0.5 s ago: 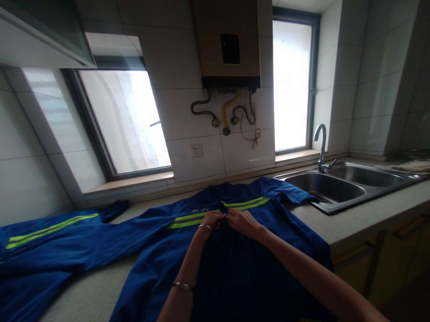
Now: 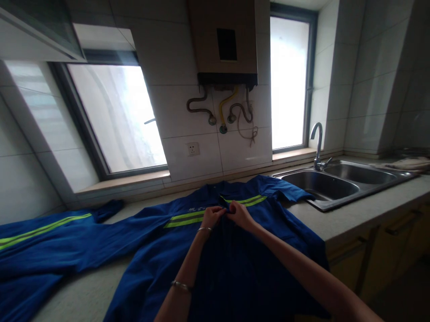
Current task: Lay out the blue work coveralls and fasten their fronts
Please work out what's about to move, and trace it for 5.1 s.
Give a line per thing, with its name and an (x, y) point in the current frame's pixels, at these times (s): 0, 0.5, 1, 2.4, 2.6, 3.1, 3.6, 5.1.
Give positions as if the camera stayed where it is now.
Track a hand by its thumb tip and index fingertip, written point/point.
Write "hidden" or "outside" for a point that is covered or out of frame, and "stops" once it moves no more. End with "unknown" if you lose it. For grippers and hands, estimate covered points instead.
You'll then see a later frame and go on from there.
blue work jacket with neon stripes: (223, 241) (224, 243) (225, 250) (228, 256) (228, 257) (229, 258) (229, 260) (231, 267)
left hand: (227, 209)/(225, 214) (224, 212)/(223, 219) (225, 214)/(224, 216) (238, 236)/(231, 245) (237, 230)/(231, 241) (234, 231)/(230, 241) (232, 232)/(230, 241) (246, 235)/(235, 242)
right hand: (227, 214)/(231, 211) (239, 241)/(233, 245) (233, 256)/(232, 252) (234, 244)/(237, 240) (238, 249)/(238, 245) (250, 309)/(241, 303) outside (249, 252)/(245, 251)

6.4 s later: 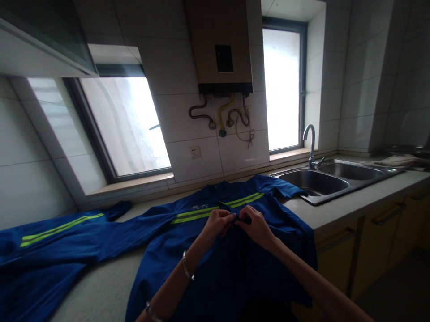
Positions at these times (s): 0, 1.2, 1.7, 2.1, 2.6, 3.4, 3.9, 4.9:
left hand: (237, 214)/(231, 223) (235, 243)/(230, 246) (233, 234)/(232, 245) (236, 230)/(238, 240) (237, 223)/(239, 231) (244, 229)/(248, 216) (246, 223)/(245, 223) (240, 220)/(245, 225)
right hand: (239, 221)/(241, 220) (249, 214)/(244, 217) (244, 236)/(247, 226) (248, 236)/(248, 234) (240, 233)/(242, 233) (244, 234)/(245, 236) (241, 232)/(248, 233) (243, 230)/(246, 233)

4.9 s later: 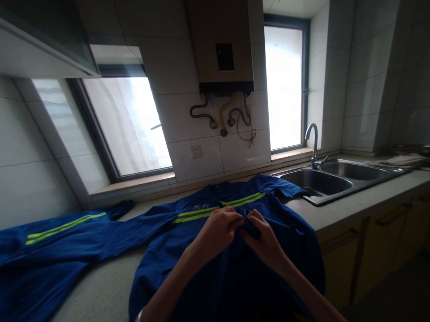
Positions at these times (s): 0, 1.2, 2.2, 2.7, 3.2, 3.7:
blue work jacket with neon stripes: (234, 246) (233, 245) (238, 241) (225, 238) (226, 224) (226, 195)
left hand: (241, 221)/(246, 226) (243, 221)/(245, 225) (234, 243)/(233, 257) (190, 216)/(194, 222) (180, 211)/(186, 217) (200, 161)/(197, 145)
right hand: (243, 231)/(247, 234) (243, 230)/(247, 231) (276, 217)/(286, 221) (228, 201)/(229, 199) unknown

